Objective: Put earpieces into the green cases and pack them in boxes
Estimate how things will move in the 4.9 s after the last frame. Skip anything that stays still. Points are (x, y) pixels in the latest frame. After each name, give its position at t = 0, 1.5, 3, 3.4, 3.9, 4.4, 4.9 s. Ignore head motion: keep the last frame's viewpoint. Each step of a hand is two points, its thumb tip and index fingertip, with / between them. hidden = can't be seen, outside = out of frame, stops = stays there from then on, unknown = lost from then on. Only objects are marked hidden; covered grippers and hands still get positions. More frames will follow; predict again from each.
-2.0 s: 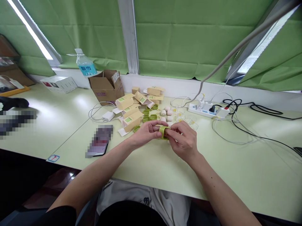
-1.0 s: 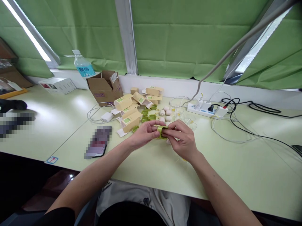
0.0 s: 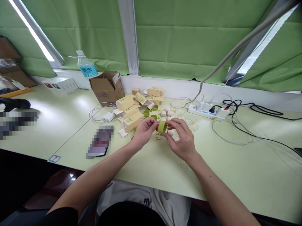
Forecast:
green case with gold ring: (162, 127) (163, 128) (163, 129) (155, 119) (154, 119) (161, 126) (163, 128)
pale pink rounded earpiece: hidden hidden hidden (171, 140) (170, 140) (170, 128) (170, 130)
left hand: (161, 122)/(158, 125) (162, 128)/(159, 128) (159, 127)/(168, 124) (153, 120)/(155, 115) (153, 121)/(154, 114) (159, 125)/(162, 121) (164, 127)/(165, 123)
right hand: (166, 131)/(165, 122) (165, 133)/(163, 123) (165, 133)/(163, 121) (173, 141)/(172, 137) (174, 141)/(171, 139) (167, 131)/(170, 124) (167, 131)/(168, 127)

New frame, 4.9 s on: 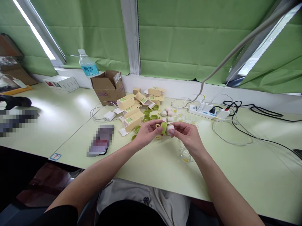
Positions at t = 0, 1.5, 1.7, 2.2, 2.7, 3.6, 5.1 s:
green case with gold ring: (164, 128) (165, 127) (165, 127) (164, 125) (162, 124) (159, 122) (161, 125)
pale pink rounded earpiece: (170, 129) (170, 128) (170, 127) (170, 125) (167, 124) (163, 120) (167, 127)
clear plastic cover with yellow sticker: (186, 158) (186, 158) (186, 158) (186, 158) (188, 156) (189, 154) (169, 128)
left hand: (164, 127)/(165, 123) (169, 132)/(165, 125) (169, 132)/(165, 125) (167, 127)/(164, 123) (165, 127)/(161, 120) (159, 122)/(158, 118) (162, 126)/(162, 120)
right hand: (167, 130)/(168, 127) (168, 127)/(168, 123) (167, 127)/(168, 122) (168, 125)/(168, 121) (165, 128)/(165, 122) (189, 160)/(190, 151) (169, 128)/(167, 118)

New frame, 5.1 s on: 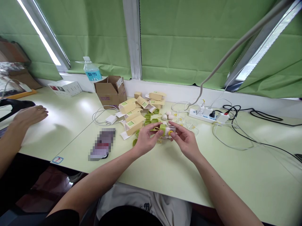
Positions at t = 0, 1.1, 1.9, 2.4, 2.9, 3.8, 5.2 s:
green case with gold ring: (162, 129) (165, 134) (167, 135) (161, 149) stops
clear plastic cover with yellow sticker: (170, 132) (169, 133) (165, 139) (161, 153) stops
small tan box with green label: (134, 124) (134, 124) (134, 124) (134, 119) (164, 113) (170, 124) (166, 124)
left hand: (163, 130)/(163, 124) (166, 131)/(167, 126) (133, 121)/(129, 116) (133, 126)/(128, 120) (163, 126)/(156, 110) (163, 132)/(169, 125) (164, 130)/(161, 122)
right hand: (170, 132)/(168, 122) (166, 136)/(166, 126) (165, 139)/(167, 132) (163, 156)/(160, 147) (169, 138)/(173, 121) (170, 132)/(170, 122) (169, 134)/(167, 121)

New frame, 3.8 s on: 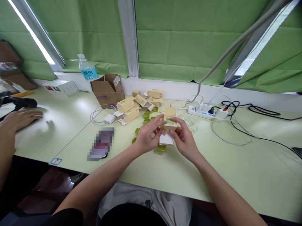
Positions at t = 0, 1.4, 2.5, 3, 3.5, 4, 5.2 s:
small tan box with green label: (169, 122) (165, 122) (165, 121) (163, 119) (165, 119) (165, 119) (167, 129)
left hand: (163, 130)/(168, 123) (163, 128)/(160, 120) (166, 130)/(162, 113) (166, 132)/(158, 114) (169, 134)/(159, 115) (170, 134)/(159, 117) (163, 134)/(164, 127)

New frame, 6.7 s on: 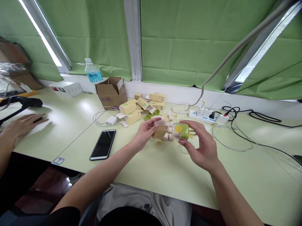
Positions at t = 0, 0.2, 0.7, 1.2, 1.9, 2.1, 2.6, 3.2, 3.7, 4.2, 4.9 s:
green case with gold ring: (184, 131) (182, 131) (168, 137) (167, 136) (162, 134) (162, 135) hidden hidden hidden hidden hidden
small tan box with green label: (161, 131) (159, 132) (160, 135) (161, 137) (163, 133) (164, 134) (165, 136) (162, 136) (161, 136) (162, 134) (163, 134)
left hand: (160, 124)/(161, 119) (166, 134)/(167, 124) (167, 141)/(169, 127) (168, 152)/(170, 127) (166, 140)/(163, 125) (167, 140)/(164, 127) (166, 138)/(164, 129) (167, 140)/(166, 132) (170, 144)/(167, 128) (169, 141)/(164, 125) (163, 139)/(164, 127)
right hand: (179, 138)/(181, 123) (175, 137)/(179, 121) (175, 139)/(167, 131) (171, 138)/(168, 132) (170, 139)/(172, 121) (168, 139)/(170, 122) (173, 136)/(172, 122) (169, 141)/(163, 130) (171, 140)/(162, 131) (169, 141)/(166, 127) (163, 141)/(168, 132)

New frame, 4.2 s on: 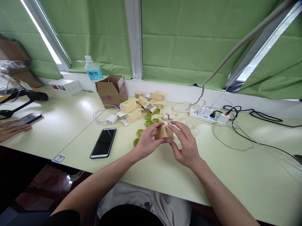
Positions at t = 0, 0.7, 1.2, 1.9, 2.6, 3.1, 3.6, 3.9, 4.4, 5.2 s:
small tan box with green label: (163, 132) (164, 133) (165, 120) (144, 88) hidden hidden (147, 94) stops
small tan box with green label: (129, 105) (129, 105) (129, 105) (129, 105) (129, 105) (129, 105) (129, 105) (129, 104) (129, 104) (173, 119)
left hand: (170, 140)/(165, 124) (164, 137)/(165, 126) (163, 127)/(163, 110) (147, 90)/(139, 85) (149, 94)/(146, 89) (149, 97)/(146, 92) (146, 94)/(146, 91) (141, 101)/(142, 100) (132, 108)/(124, 98) (169, 135)/(165, 118)
right hand: (170, 139)/(168, 125) (164, 140)/(168, 131) (169, 137)/(173, 128) (181, 146)/(178, 134) (177, 152)/(173, 140) (173, 153)/(168, 141) (175, 149)/(171, 138) (178, 142)/(175, 140) (165, 135)/(162, 134) (172, 129)/(171, 121)

